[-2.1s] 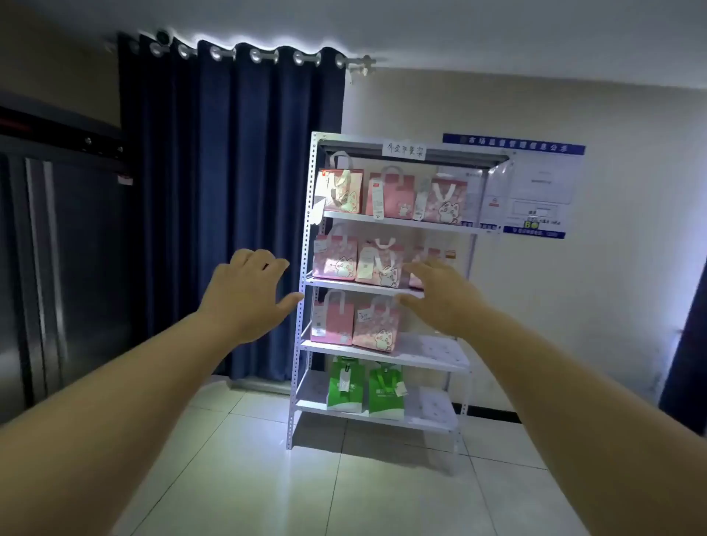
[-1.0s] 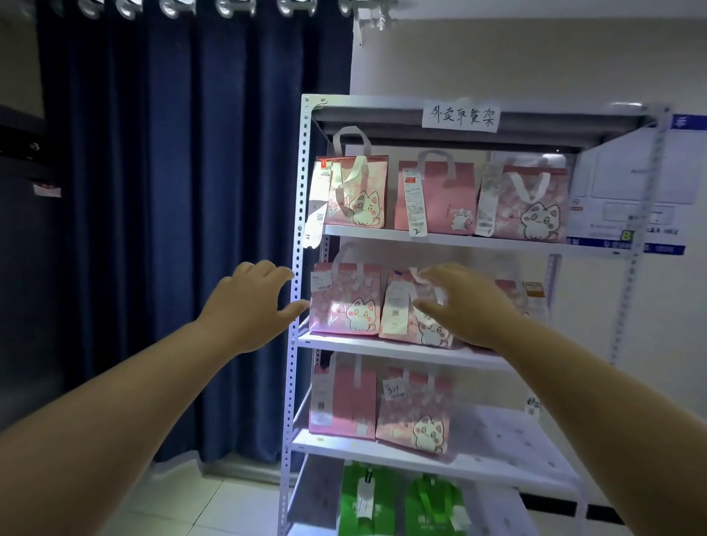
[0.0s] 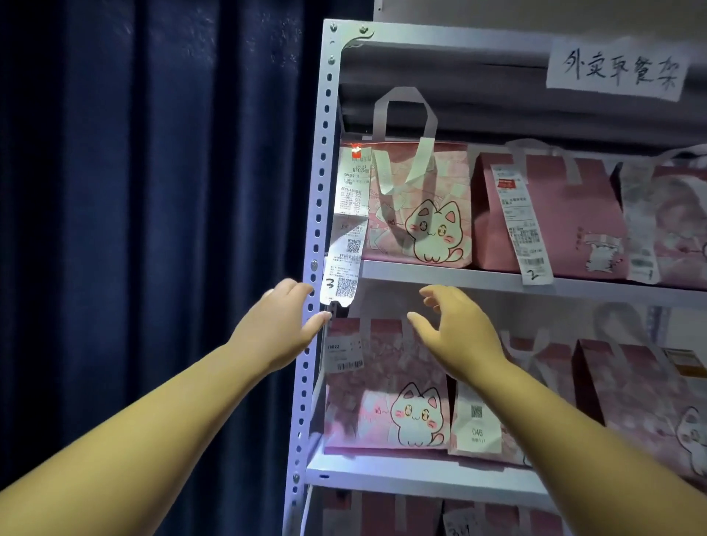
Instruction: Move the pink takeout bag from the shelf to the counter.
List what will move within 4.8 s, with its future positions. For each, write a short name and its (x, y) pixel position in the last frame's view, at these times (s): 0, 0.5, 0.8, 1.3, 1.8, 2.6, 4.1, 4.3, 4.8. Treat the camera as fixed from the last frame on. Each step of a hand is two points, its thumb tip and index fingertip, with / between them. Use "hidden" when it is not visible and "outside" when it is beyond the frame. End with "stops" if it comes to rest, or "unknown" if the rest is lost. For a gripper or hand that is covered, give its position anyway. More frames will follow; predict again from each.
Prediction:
left hand: (328, 308)/(312, 282) (336, 285)/(322, 271) (333, 297)/(328, 281) (334, 298)/(326, 288) (409, 316)/(404, 306) (528, 250)/(499, 217) (632, 252)/(614, 241) (680, 259)/(663, 250) (667, 258)/(652, 242)
right hand: (411, 312)/(419, 290) (396, 282)/(401, 269) (398, 275)/(402, 263) (409, 281)/(413, 270) (485, 306)/(488, 299) (591, 261)/(623, 228) (685, 268)/(695, 251) outside outside

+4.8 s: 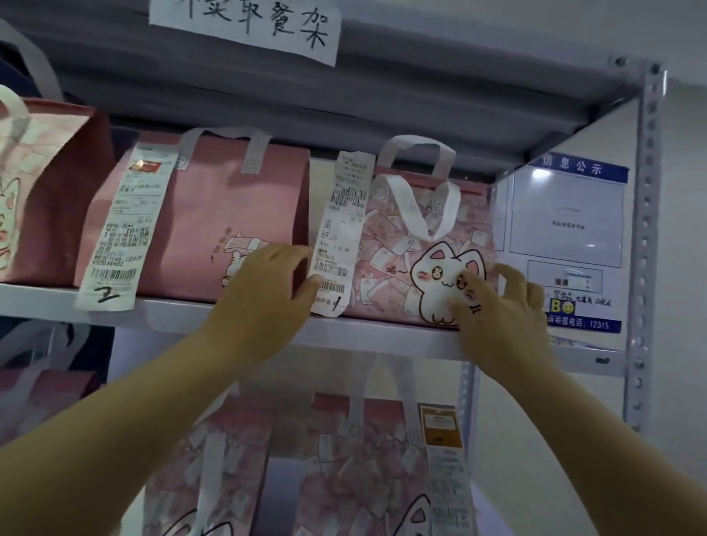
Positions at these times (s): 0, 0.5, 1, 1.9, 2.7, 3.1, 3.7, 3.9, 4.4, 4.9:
left hand: (317, 274)/(310, 250) (329, 274)/(330, 274) (329, 279)/(328, 259) (1, 499)/(5, 466) outside outside outside outside outside (45, 500)/(50, 494)
right hand: (454, 299)/(466, 271) (459, 291)/(471, 265) (463, 290)/(479, 261) (144, 479)/(171, 439) outside/(1, 470) outside/(31, 463) outside/(27, 439) outside/(7, 474) outside/(162, 526) outside/(250, 504)

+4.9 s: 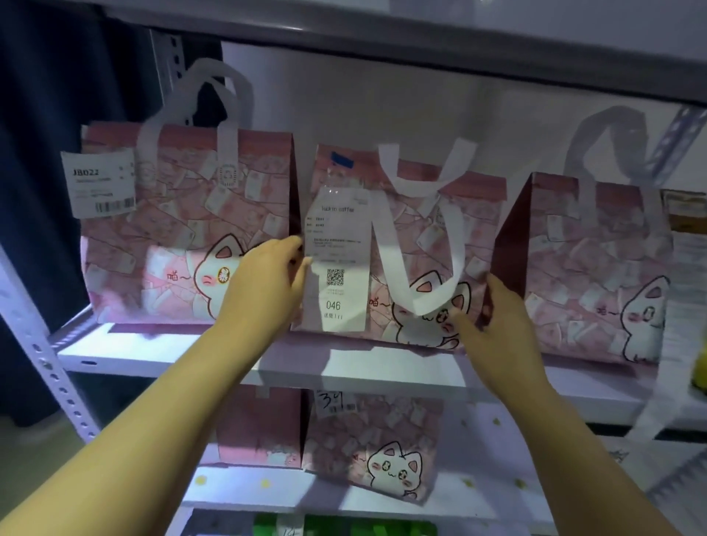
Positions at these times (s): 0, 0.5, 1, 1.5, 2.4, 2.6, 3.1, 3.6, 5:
pink cat-print takeout bag with long orange-topped receipt: (599, 271) (599, 271) (599, 271) (599, 271) (590, 266) (606, 271) outside outside hidden
left hand: (304, 256)/(300, 252) (310, 256)/(309, 240) (363, 242)/(355, 232) (538, 304)/(525, 282) (542, 322)/(550, 286) (550, 328)/(561, 286) (638, 412)/(661, 355) outside outside
right hand: (451, 309)/(476, 273) (462, 298)/(485, 265) (534, 303)/(549, 283) (683, 339)/outside (683, 336)/(690, 322) (705, 344)/(706, 330) outside outside unknown

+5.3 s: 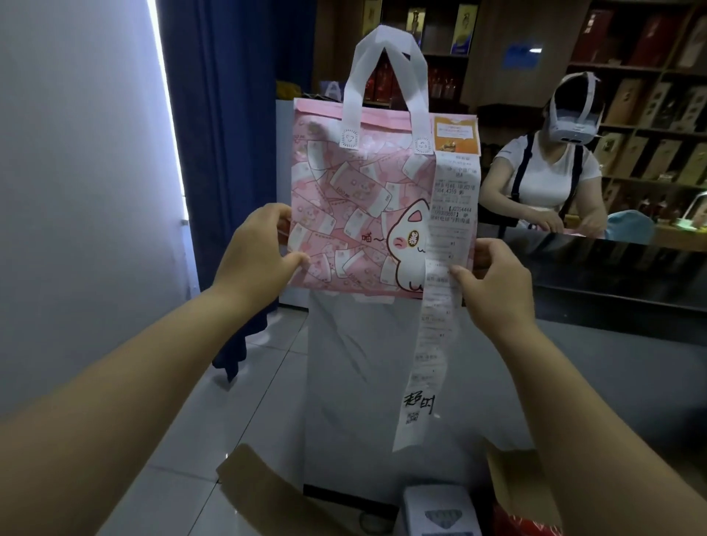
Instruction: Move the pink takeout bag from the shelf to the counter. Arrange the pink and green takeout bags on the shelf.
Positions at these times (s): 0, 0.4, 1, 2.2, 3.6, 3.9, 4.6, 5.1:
pink cat-print takeout bag with long orange-topped receipt: (380, 201) (388, 181) (374, 186) (364, 199) hidden hidden hidden hidden
left hand: (313, 255)/(298, 220) (335, 219)/(329, 193) (327, 223)/(317, 203) (257, 352)/(248, 329) unknown
right hand: (450, 263)/(460, 250) (432, 228)/(441, 218) (408, 230)/(417, 218) (362, 343)/(369, 336) unknown

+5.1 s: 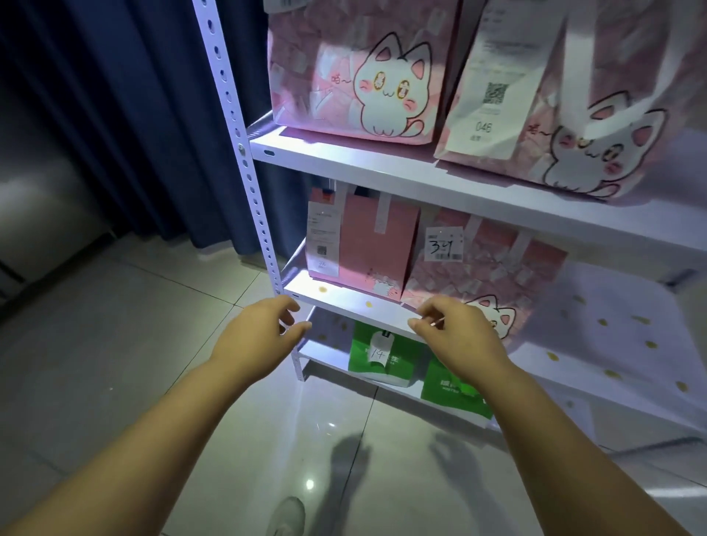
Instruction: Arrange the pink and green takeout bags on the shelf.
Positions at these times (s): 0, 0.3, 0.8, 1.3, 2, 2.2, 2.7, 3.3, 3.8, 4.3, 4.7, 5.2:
left hand: (312, 320)/(299, 307) (301, 287)/(295, 270) (314, 283)/(308, 263) (318, 274)/(316, 259) (330, 282)/(326, 265) (358, 289)/(356, 272) (423, 293)/(418, 273) (431, 293)/(421, 285) (420, 325)/(415, 307) (375, 367)/(375, 358) (365, 367)/(361, 358) (364, 366)/(352, 345)
right hand: (410, 317)/(415, 313) (380, 292)/(392, 284) (383, 294)/(406, 275) (386, 286)/(402, 279) (398, 293)/(412, 280) (427, 304)/(439, 293) (494, 331)/(540, 317) (498, 326)/(521, 305) (478, 348)/(491, 331) (414, 381)/(420, 371) (399, 384)/(411, 367) (394, 382)/(420, 366)

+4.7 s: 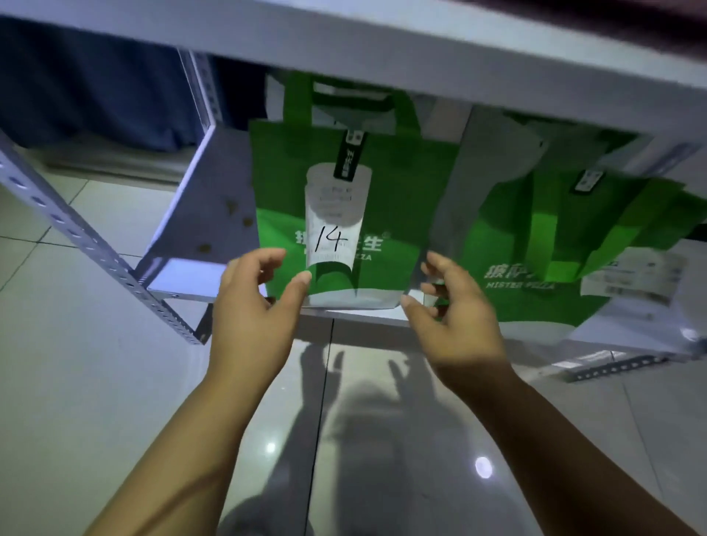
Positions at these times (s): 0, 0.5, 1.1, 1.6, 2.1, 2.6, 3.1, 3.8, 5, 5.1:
left hand: (305, 272)/(290, 252) (303, 278)/(263, 234) (303, 264)/(266, 222) (342, 276)/(325, 254) (501, 309)/(480, 272) (496, 293)/(470, 237) (499, 306)/(475, 253) outside unknown
right hand: (401, 296)/(422, 249) (378, 300)/(431, 253) (374, 301)/(414, 254) (444, 316)/(454, 301) (624, 329)/(650, 315) (611, 287)/(639, 255) (630, 321)/(652, 294) outside unknown

